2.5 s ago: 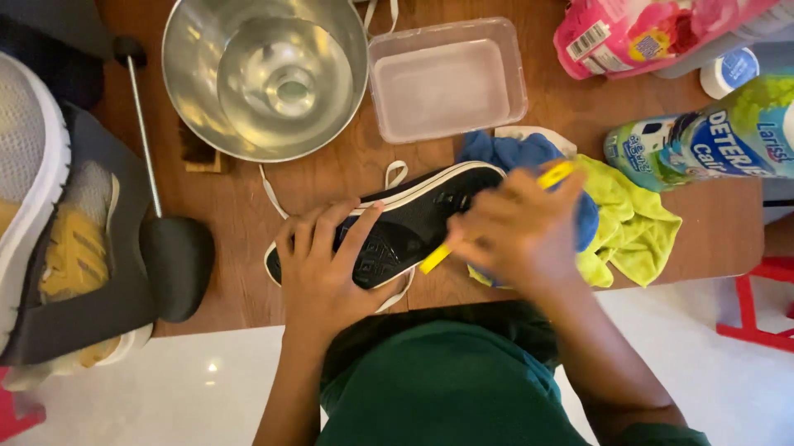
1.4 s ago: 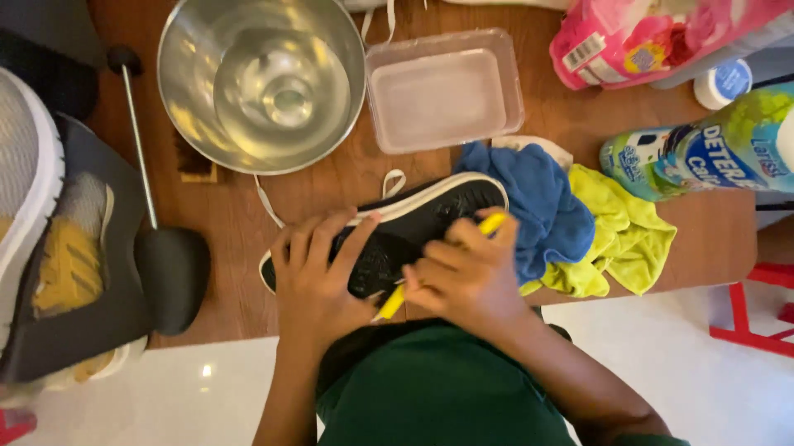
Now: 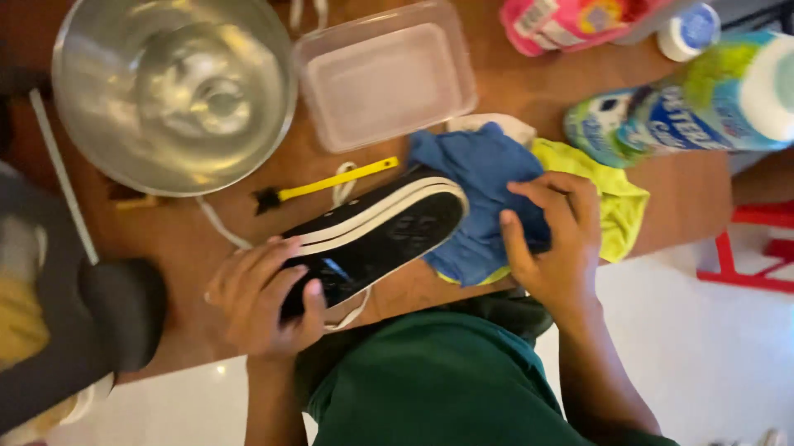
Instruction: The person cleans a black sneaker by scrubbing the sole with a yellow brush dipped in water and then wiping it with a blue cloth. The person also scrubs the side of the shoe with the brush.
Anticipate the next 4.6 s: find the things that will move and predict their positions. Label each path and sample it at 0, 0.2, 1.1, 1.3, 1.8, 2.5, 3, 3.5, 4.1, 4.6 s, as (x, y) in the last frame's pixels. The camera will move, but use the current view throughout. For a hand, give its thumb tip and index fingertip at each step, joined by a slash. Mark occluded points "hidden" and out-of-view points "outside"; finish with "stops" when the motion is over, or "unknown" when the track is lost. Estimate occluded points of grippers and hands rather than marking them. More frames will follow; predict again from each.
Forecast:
black sneaker with white trim: (354, 244) (366, 243) (345, 249) (335, 237) (338, 248) (332, 252) (338, 254) (318, 253) (281, 235) (318, 230)
blue cloth: (481, 202) (488, 205) (564, 380) (378, 284) (412, 249) (390, 299) (431, 268) (345, 309) (350, 271) (232, 249)
left hand: (320, 281)/(307, 272) (349, 277)/(328, 264) (408, 286)/(375, 225) (313, 254)/(310, 201) (354, 280)/(299, 200) (322, 273)/(296, 210) (356, 278)/(293, 209) (342, 304)/(310, 230) (318, 288)/(308, 283) (271, 269)/(224, 239)
right hand: (505, 205)/(509, 179) (511, 215)/(515, 199) (363, 404)/(278, 419) (369, 355)/(315, 349) (426, 249)/(421, 233) (419, 305)/(401, 320) (378, 267)/(357, 253) (373, 318)/(379, 350) (361, 217)/(354, 203) (362, 192)/(370, 194)

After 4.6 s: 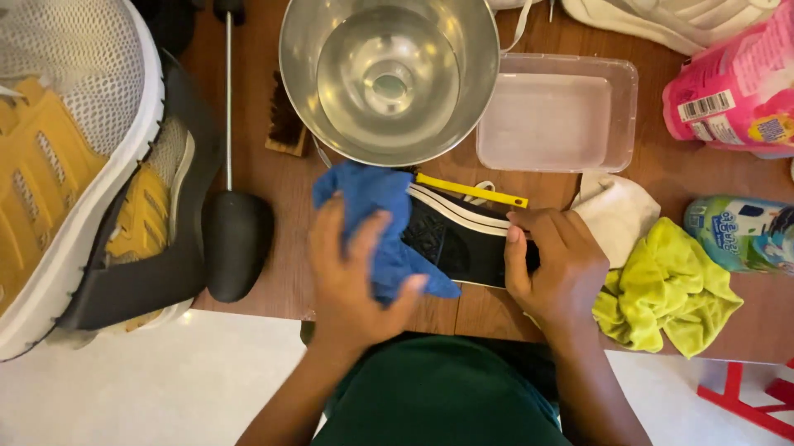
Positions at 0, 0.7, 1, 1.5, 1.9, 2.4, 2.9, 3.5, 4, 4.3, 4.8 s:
black sneaker with white trim: (447, 235) (440, 245) (442, 253) (439, 251) (441, 251) (436, 254) (443, 251) (447, 254) (448, 263) (445, 266) (440, 266)
blue cloth: (378, 229) (394, 255) (375, 259) (367, 258) (417, 261) (339, 242) (411, 267) (442, 299) (434, 297) (362, 284) (355, 280)
left hand: (405, 260)/(375, 218) (399, 238)/(390, 223) (391, 246)/(379, 233) (365, 225)/(352, 219) (419, 258)/(422, 255) (343, 219)/(338, 215) (435, 269)/(440, 271) (467, 296)/(463, 291) (425, 301)/(434, 289) (366, 283)/(353, 269) (374, 291)/(351, 264)
right hand: (511, 217)/(508, 220) (512, 218)/(507, 226) (510, 218)/(506, 226) (510, 219)/(505, 226) (508, 218)/(504, 227) (506, 221)/(504, 229) (507, 223)/(504, 231) (548, 239)/(507, 233) (548, 235)/(506, 234) (523, 223)/(518, 248) (522, 220)/(512, 251)

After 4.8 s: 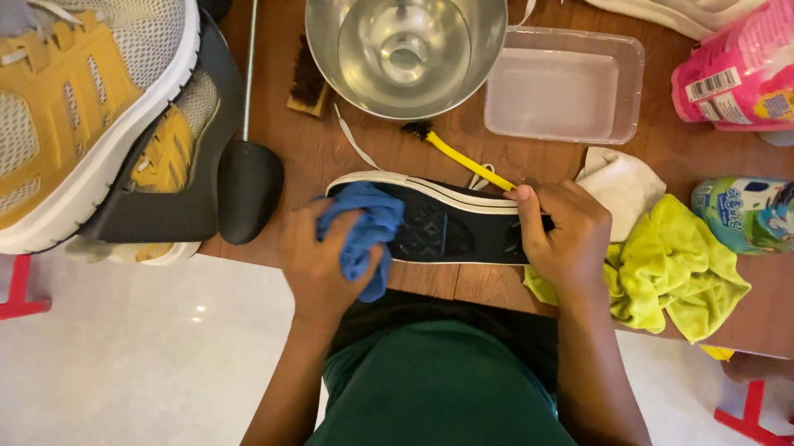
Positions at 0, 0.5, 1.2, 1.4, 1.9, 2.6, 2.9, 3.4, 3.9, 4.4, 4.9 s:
black sneaker with white trim: (444, 223) (446, 243) (462, 221) (462, 217) (462, 221) (447, 225) (447, 218) (440, 218) (431, 215) (467, 224) (453, 219)
blue cloth: (362, 233) (325, 283) (585, 295) (523, 234) (441, 290) (480, 245) (395, 269) (371, 276) (372, 259) (376, 229) (374, 263)
left hand: (380, 243)/(360, 219) (369, 274)/(348, 246) (433, 250)/(405, 183) (437, 253)/(405, 172) (419, 237)/(388, 163) (412, 265)/(357, 163) (387, 252)/(316, 160) (378, 248)/(281, 157) (386, 246)/(266, 156) (381, 259)/(291, 152) (372, 256)/(315, 156)
right hand: (525, 177)/(514, 211) (488, 266)/(520, 238) (649, 305)/(647, 276) (520, 274)/(565, 211) (444, 309)/(451, 279) (482, 257)/(470, 220) (391, 265)/(368, 233) (351, 255)/(323, 243) (336, 233)/(309, 214) (371, 196)/(365, 186) (347, 270)/(359, 264)

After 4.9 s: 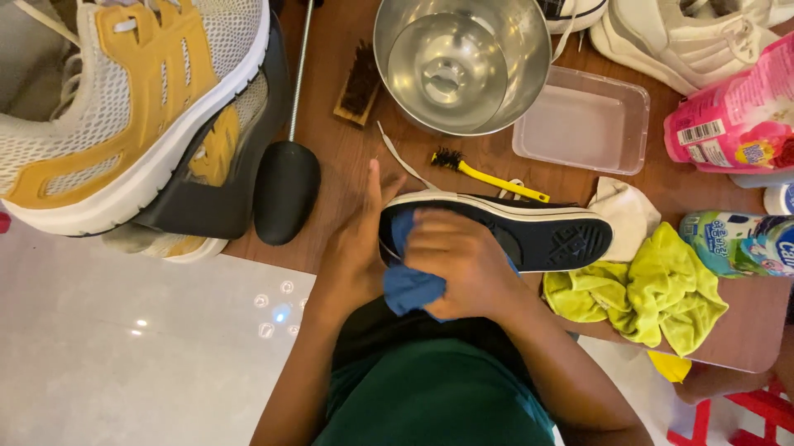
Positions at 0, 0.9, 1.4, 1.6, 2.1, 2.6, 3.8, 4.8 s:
black sneaker with white trim: (499, 230) (505, 247) (507, 241) (515, 244) (515, 249) (532, 246) (548, 194) (551, 194)
yellow brush with black bristles: (493, 180) (493, 180) (503, 180) (508, 184) (518, 188) (685, 126) (661, 125) (651, 129)
blue cloth: (413, 270) (646, 275) stops
left hand: (409, 263)/(373, 161) (437, 260)/(431, 200) (454, 266)/(428, 190) (458, 264)/(434, 187) (457, 270)/(435, 197) (456, 234)/(486, 193) (575, 233)/(567, 150) (571, 219)/(582, 172)
right hand: (400, 274)/(406, 269) (639, 295)/(634, 225) (532, 197)/(521, 183) (528, 197)/(534, 195) (535, 193)/(535, 186) (698, 157)/(723, 142) (660, 132)/(672, 137) (674, 128)/(672, 123)

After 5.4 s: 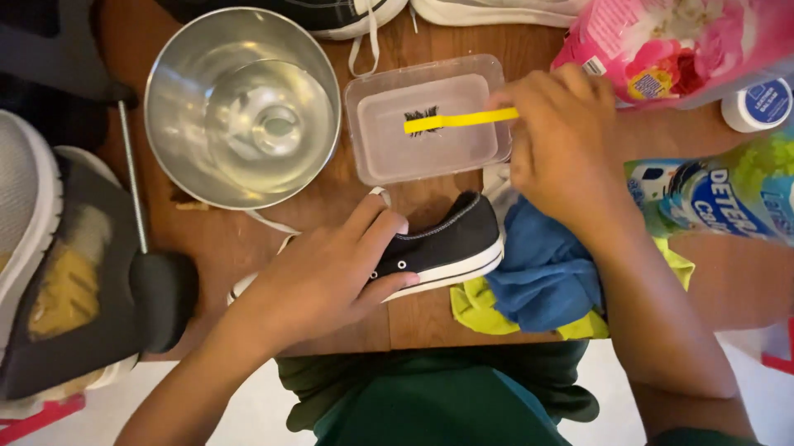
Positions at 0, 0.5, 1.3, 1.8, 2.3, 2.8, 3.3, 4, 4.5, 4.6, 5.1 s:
black sneaker with white trim: (387, 264) (404, 303) (370, 289) (368, 291) (369, 293) (369, 291) (366, 297) stops
yellow brush with black bristles: (484, 116) (507, 139) (459, 241) (471, 239) (453, 263) (497, 216) (436, 270) (392, 305) (407, 279) (381, 305) (392, 287)
left hand: (411, 277)/(393, 235) (413, 276)/(393, 281) (420, 242)/(403, 260) (420, 241)/(384, 255) (421, 243)/(390, 258) (421, 242)/(394, 259) (421, 244)/(394, 258) (415, 243)/(399, 259) (416, 242)/(401, 259) (413, 242)/(407, 258) (417, 245)/(409, 261)
right hand: (529, 135)/(496, 107) (528, 105)/(543, 126) (464, 186)/(492, 215) (476, 181)/(506, 213) (462, 204)/(482, 230) (498, 167)/(522, 197) (448, 210)/(469, 241) (394, 249)/(438, 278) (407, 227)/(443, 260) (389, 249)/(419, 276) (392, 242)/(422, 275)

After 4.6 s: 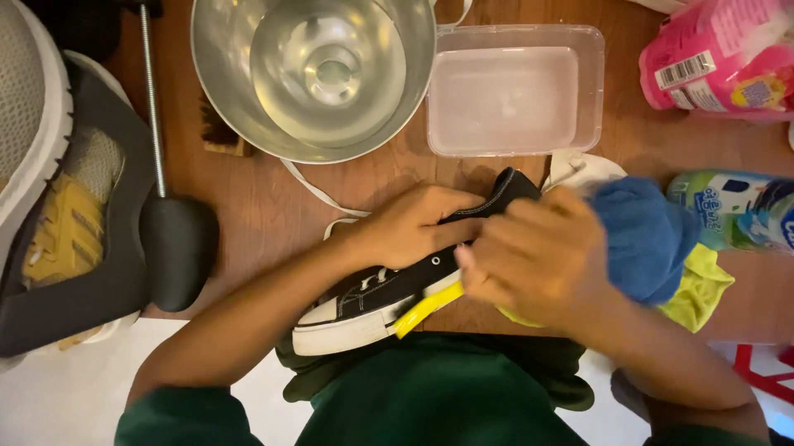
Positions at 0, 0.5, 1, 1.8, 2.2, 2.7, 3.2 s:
black sneaker with white trim: (416, 275) (419, 275) (417, 276) (424, 280) (425, 281) (440, 279) (442, 275)
yellow brush with black bristles: (457, 290) (474, 272) (469, 298) (535, 260) (525, 267) (581, 220) (606, 185)
right hand: (477, 230)/(500, 263) (482, 223)/(510, 263) (481, 238)/(519, 275) (571, 201)/(584, 234) (565, 203)/(582, 244) (585, 166)/(620, 199) (621, 137)/(639, 171)

